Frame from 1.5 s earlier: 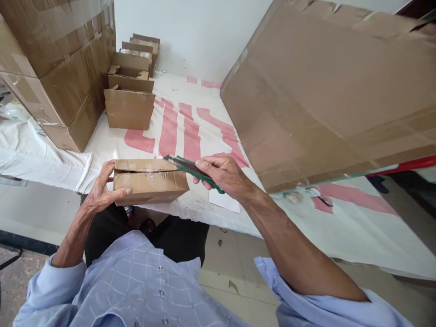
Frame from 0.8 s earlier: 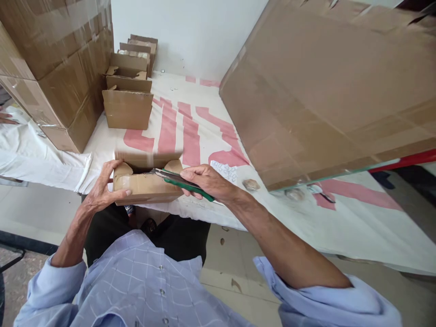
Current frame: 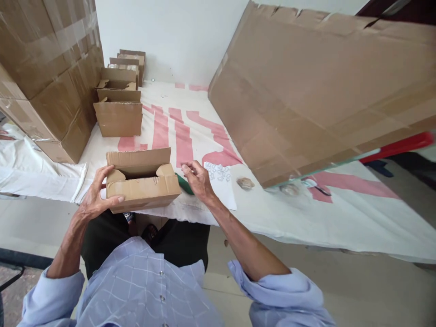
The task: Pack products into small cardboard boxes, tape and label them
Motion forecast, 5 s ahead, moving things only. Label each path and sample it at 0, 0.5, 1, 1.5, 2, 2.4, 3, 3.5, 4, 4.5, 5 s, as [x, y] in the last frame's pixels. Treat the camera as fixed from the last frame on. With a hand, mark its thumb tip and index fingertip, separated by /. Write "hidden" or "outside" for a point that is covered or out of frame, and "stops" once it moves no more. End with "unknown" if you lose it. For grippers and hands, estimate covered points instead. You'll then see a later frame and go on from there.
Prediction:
green utility knife: [184, 183] [191, 194] [201, 210] stops
crumpled ball of tape: [245, 183] [245, 183] [245, 183] [245, 183] [245, 183] [245, 183] [245, 183] [255, 194] [274, 215] [188, 233] [171, 264]
strip of clear tape: hidden hidden [139, 150] [140, 153] [141, 155] [171, 130] [281, 213] [303, 243] [299, 250] [208, 290] [196, 298]
left hand: [124, 196]/[116, 167] [123, 197]/[114, 167] [125, 197]/[118, 170] [125, 196]/[119, 170] [125, 197]/[119, 171] [122, 190]/[114, 165] [243, 164]/[249, 163] [276, 177]/[281, 177] [323, 239]/[289, 216] [190, 259]/[198, 219] [187, 318]/[179, 261]
right hand: [179, 168]/[179, 169] [160, 176]/[159, 182] [131, 147]/[139, 153] [145, 166]/[135, 154] [134, 152]/[139, 158] [164, 123]/[166, 130] [281, 211]/[275, 214] [317, 240]/[301, 240] [314, 245]/[300, 243] [209, 278]/[210, 275] [193, 288]/[197, 286]

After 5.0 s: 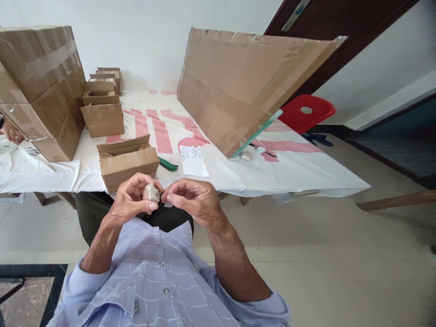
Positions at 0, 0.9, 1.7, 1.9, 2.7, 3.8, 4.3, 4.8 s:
crumpled ball of tape: [151, 195] [148, 197] [144, 191] [144, 191] [137, 189] [151, 197] [163, 206] [165, 210]
strip of clear tape: [167, 203] [160, 199] [161, 197] [159, 197] [156, 199] [168, 191] [177, 190] [175, 195]
left hand: [158, 206]/[154, 186] [163, 198]/[160, 203] [158, 190]/[154, 195] [159, 189]/[155, 195] [152, 186]/[147, 192] [171, 202]/[164, 193] [168, 209]/[169, 186] [170, 216]/[169, 197]
right hand: [163, 196]/[168, 199] [162, 198]/[163, 203] [160, 200]/[157, 202] [157, 203]/[157, 195] [160, 202]/[165, 208] [173, 193]/[176, 200] [184, 198]/[176, 204] [179, 205]/[174, 209]

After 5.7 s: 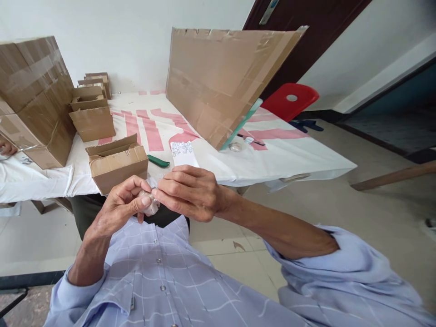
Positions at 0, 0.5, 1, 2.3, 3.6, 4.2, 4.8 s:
crumpled ball of tape: [149, 203] [148, 200] [141, 188] [136, 187] [131, 184] [141, 188] [137, 192]
left hand: [151, 198]/[151, 194] [150, 204]/[148, 192] [148, 184]/[152, 183] [139, 181]/[143, 173] [129, 191]/[123, 179] [146, 200]/[143, 176] [149, 197]/[138, 185]
right hand: [161, 199]/[156, 198] [156, 185]/[149, 186] [145, 181]/[142, 186] [127, 185]/[135, 201] [138, 183]/[140, 188] [150, 181]/[150, 190] [152, 187]/[149, 197]

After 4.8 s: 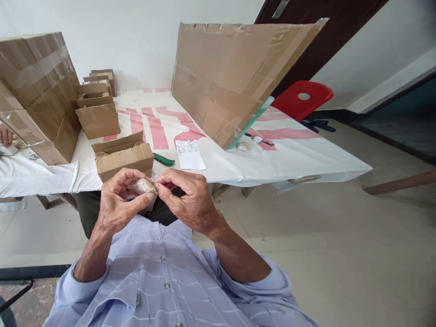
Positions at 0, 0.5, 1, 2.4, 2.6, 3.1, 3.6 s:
crumpled ball of tape: [145, 188] [144, 188] [147, 190] [208, 152] stops
left hand: [156, 194]/[145, 182] [156, 194]/[149, 180] [158, 196]/[151, 186] [96, 150]/[102, 156] [107, 157]/[105, 154] [119, 171]/[106, 148] [114, 168]/[103, 149]
right hand: [159, 184]/[156, 193] [157, 185]/[149, 196] [152, 183]/[155, 194] [219, 143]/[215, 146] [179, 134]/[177, 134] [137, 172]/[141, 177] unknown

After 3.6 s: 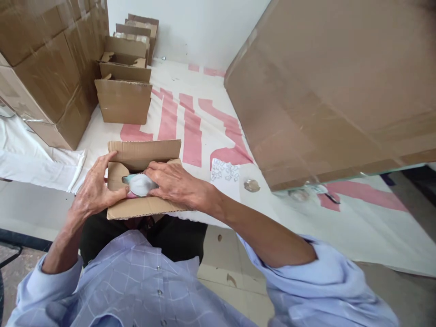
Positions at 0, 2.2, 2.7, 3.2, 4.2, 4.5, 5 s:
small cardboard box: [144, 182] [146, 228] stops
pink pack of wet wipes: hidden [196, 202] hidden [235, 184] [136, 139] [137, 137] [147, 135]
left hand: [127, 188]/[117, 152] [122, 184]/[106, 112] outside/[166, 156] unknown

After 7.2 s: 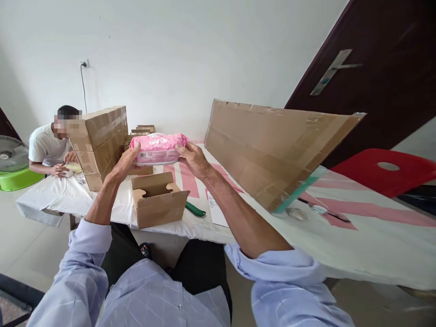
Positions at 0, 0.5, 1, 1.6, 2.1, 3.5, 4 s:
small cardboard box: [159, 201] [159, 201] [158, 197] [162, 197] [162, 197] [167, 176] hidden
pink pack of wet wipes: [159, 149] [156, 150] [139, 168] [136, 176] [139, 172] [145, 158] [145, 158]
left hand: [136, 143]/[145, 146] [143, 156]/[140, 142] [134, 173]/[130, 163] [134, 180]/[131, 171] [136, 175]/[131, 167] [149, 200]/[142, 174] unknown
right hand: [174, 143]/[169, 145] [165, 161]/[168, 139] [167, 189]/[167, 188] [175, 191]/[175, 196] [175, 191]/[175, 197] unknown

